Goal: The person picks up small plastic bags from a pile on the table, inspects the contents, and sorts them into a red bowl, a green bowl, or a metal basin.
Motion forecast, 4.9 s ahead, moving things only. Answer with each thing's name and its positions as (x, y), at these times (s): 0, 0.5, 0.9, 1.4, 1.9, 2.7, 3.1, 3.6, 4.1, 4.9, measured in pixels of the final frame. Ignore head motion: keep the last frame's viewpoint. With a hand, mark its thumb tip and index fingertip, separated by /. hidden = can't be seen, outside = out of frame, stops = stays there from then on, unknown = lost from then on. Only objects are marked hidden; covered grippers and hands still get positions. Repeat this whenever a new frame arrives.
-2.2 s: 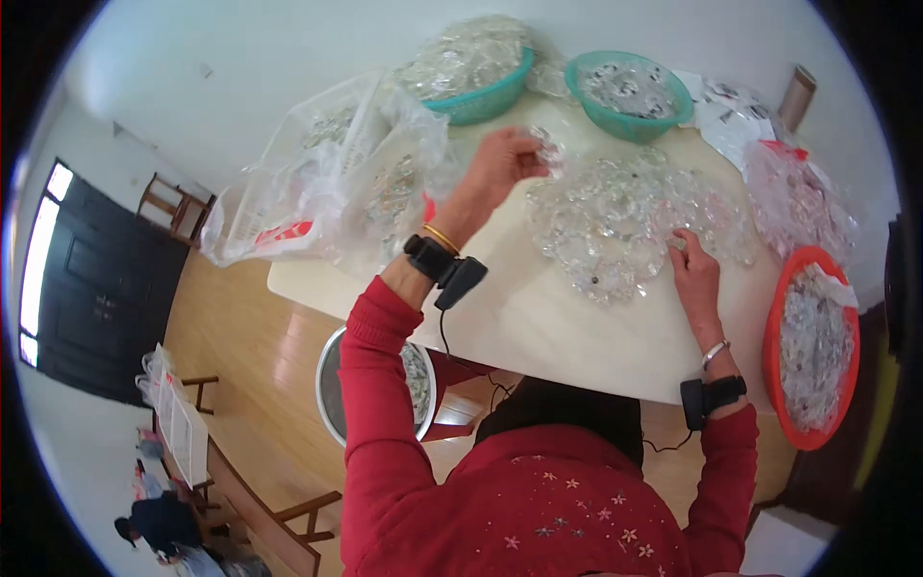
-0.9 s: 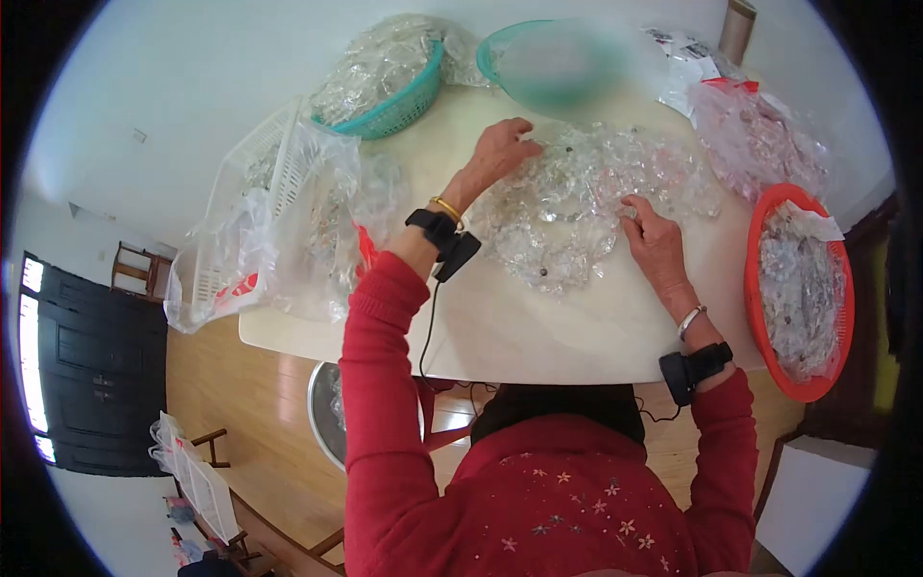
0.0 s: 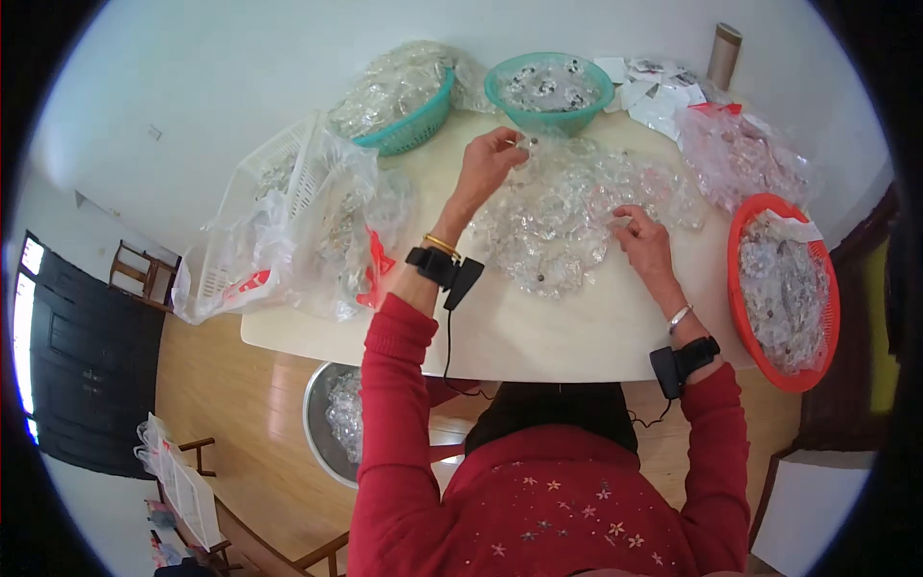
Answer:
small clear bag with dark-beaded bracelet: (535, 153) (570, 181) (585, 178) (587, 186) (592, 194) (578, 170) (579, 173) (573, 180) stops
left hand: (522, 154)/(523, 149) (560, 179)/(562, 177) (568, 181)/(573, 180) (568, 190)/(572, 193) (576, 195)/(579, 200) (565, 187)/(570, 187) (566, 192)/(569, 191) (562, 189)/(565, 188) (554, 179)/(560, 180) (549, 182)/(557, 190)
right hand: (617, 228)/(618, 216) (583, 179)/(578, 178) (601, 175)/(595, 178) (603, 174)/(595, 186) (604, 180)/(599, 186) (598, 177)/(591, 180) (595, 184)/(592, 191) (589, 185)/(587, 195) (587, 189)/(591, 196) (587, 181)/(586, 191)

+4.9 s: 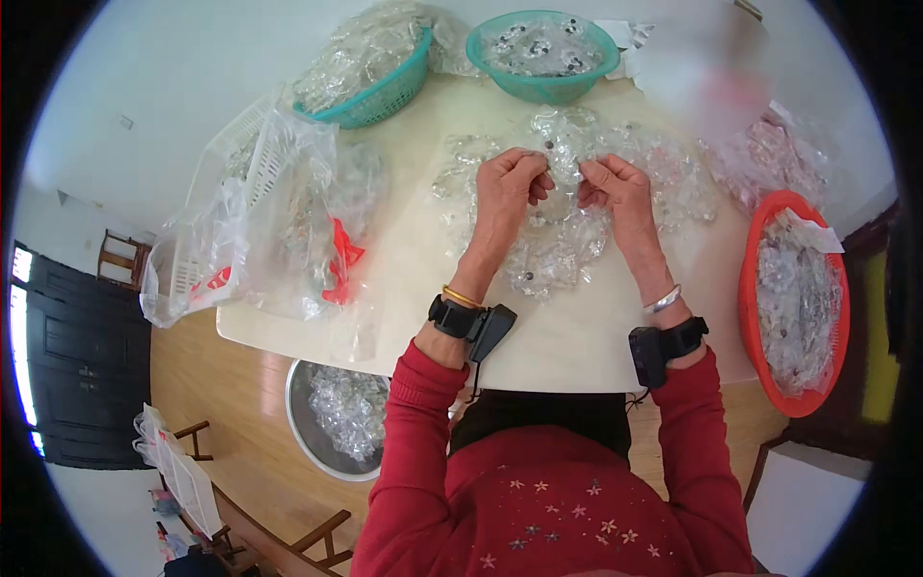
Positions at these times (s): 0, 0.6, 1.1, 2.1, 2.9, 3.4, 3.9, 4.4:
small clear bag with dark-beaded bracelet: (562, 159) (571, 182) (563, 175) (562, 182) (565, 179) (574, 173) (558, 170) (572, 179)
left hand: (540, 162)/(549, 171) (549, 169)/(552, 169) (536, 169)/(541, 179) (537, 174)/(538, 180) (537, 167)/(536, 180) (538, 165)/(547, 167) (533, 147)/(547, 150) (554, 173)/(557, 180)
right hand: (587, 163)/(586, 175) (588, 171)/(592, 180) (586, 168)/(582, 175) (577, 177)/(581, 184) (601, 162)/(591, 161) (612, 150)/(591, 160) (590, 167)/(589, 168) (589, 164)/(582, 161)

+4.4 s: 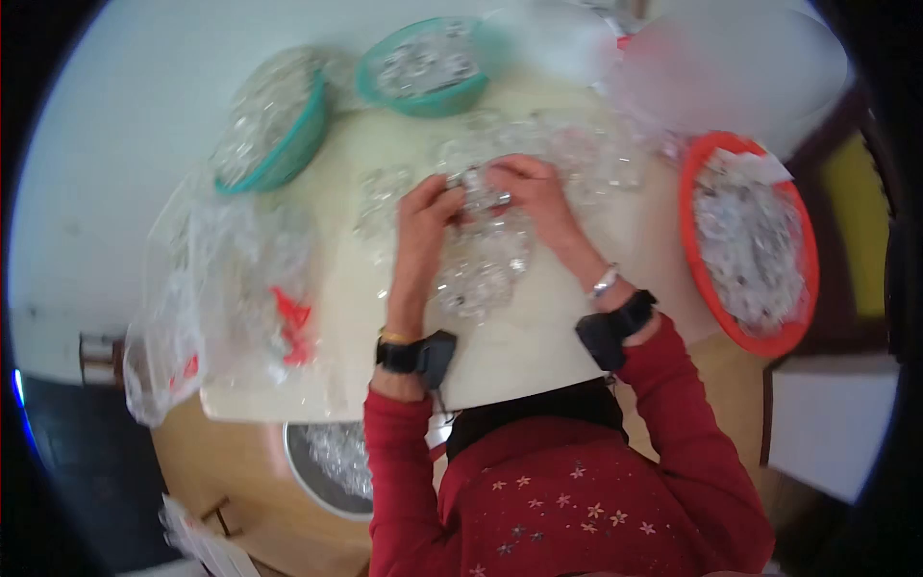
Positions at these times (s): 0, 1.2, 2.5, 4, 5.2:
small clear bag with dark-beaded bracelet: (477, 192) (482, 184) (469, 174) (481, 194) (480, 198)

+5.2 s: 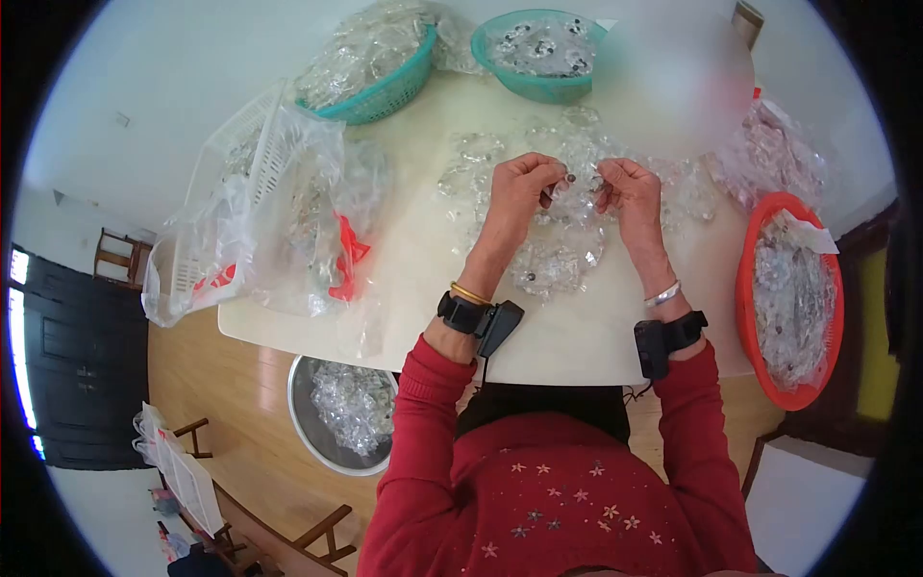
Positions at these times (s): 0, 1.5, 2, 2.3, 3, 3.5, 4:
small clear bag with dark-beaded bracelet: (578, 186) (571, 185) (571, 198) (552, 199) (557, 206) stops
left hand: (559, 168)/(565, 171) (555, 163)/(559, 170) (551, 195)/(544, 205) (531, 202)/(527, 209) stops
right hand: (605, 162)/(597, 170) (598, 168)/(593, 175) (592, 168)/(584, 174) (574, 182)/(572, 189) (574, 185)/(579, 193) (576, 183)/(577, 190) (571, 189)/(578, 195)

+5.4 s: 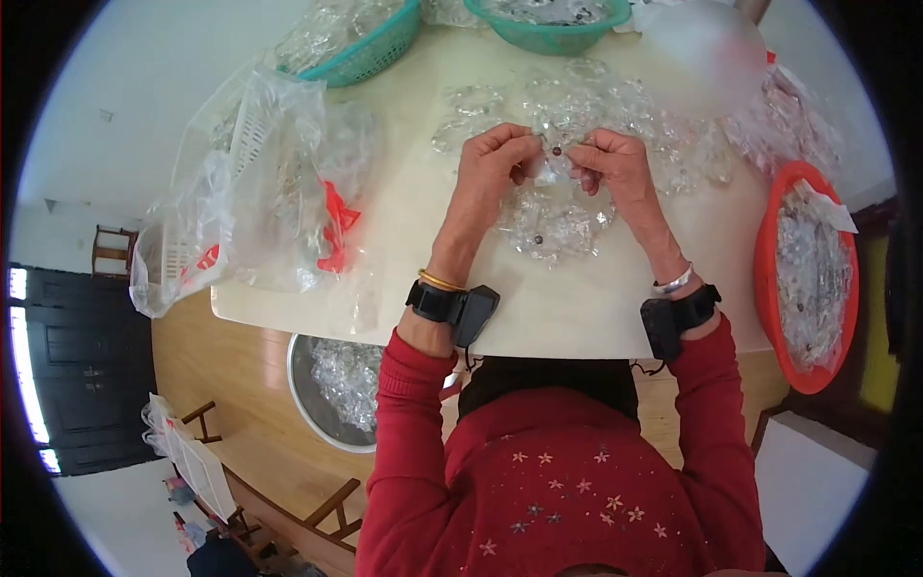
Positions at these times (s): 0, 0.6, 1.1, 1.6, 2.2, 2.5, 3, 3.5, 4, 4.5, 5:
small clear bag with dark-beaded bracelet: (555, 162) (552, 169) (560, 156) (564, 144) (563, 141) hidden hidden hidden hidden hidden hidden
small clear bag with pink beads: hidden hidden hidden hidden (668, 131) (668, 131) (668, 131) (684, 141) (630, 91) (554, 140) (544, 146)
small clear bag with pale beads: hidden hidden hidden hidden (746, 176) (746, 176) (746, 176) (746, 176) (746, 176) (746, 176) (743, 197)
left hand: (535, 143)/(539, 146) (533, 145)/(539, 152) (539, 148)/(546, 148) (446, 107)/(432, 92) (545, 91)/(541, 68) (593, 81)/(590, 55) (667, 83)/(672, 77) (710, 156)/(711, 132) (667, 112)/(665, 81) (567, 125)/(568, 96) (734, 200)/(752, 185)
right hand: (574, 146)/(579, 160) (573, 145)/(569, 152) (580, 144)/(577, 145) (593, 130)/(588, 126) (583, 142)/(592, 127) (587, 143)/(601, 140) (583, 142)/(594, 144) (579, 143)/(583, 132) (578, 139)/(587, 126) (596, 133)/(591, 120) (567, 174)/(563, 134)

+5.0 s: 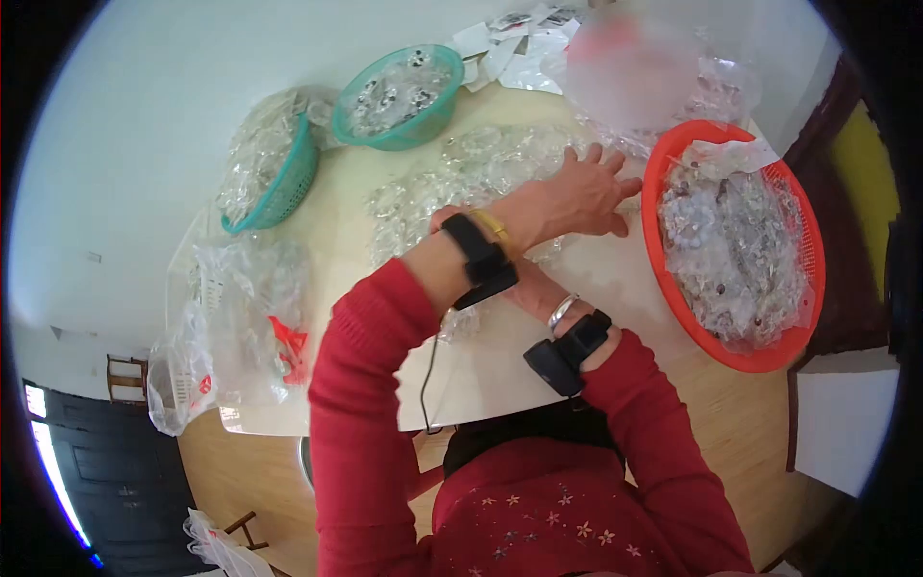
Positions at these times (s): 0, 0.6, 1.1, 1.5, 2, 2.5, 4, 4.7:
small clear bag with pink beads: (434, 233) (429, 243) hidden hidden hidden (419, 252) (532, 199) (525, 207)
small clear bag with pale beads: (620, 202) (501, 179) hidden hidden hidden hidden hidden hidden
left hand: (610, 210)/(626, 184) (473, 177)/(478, 155) (526, 149)/(533, 124) (532, 157)/(543, 136) (556, 138)/(544, 126) (463, 151)/(458, 132) (449, 264)/(446, 250) (455, 248)/(458, 247)
right hand: (443, 258)/(429, 224) (433, 244)/(440, 238) (433, 236)/(440, 229) (430, 236)/(433, 226) (429, 239)/(430, 231) (429, 246)/(440, 239) (529, 203)/(526, 193) (522, 239)/(521, 239)

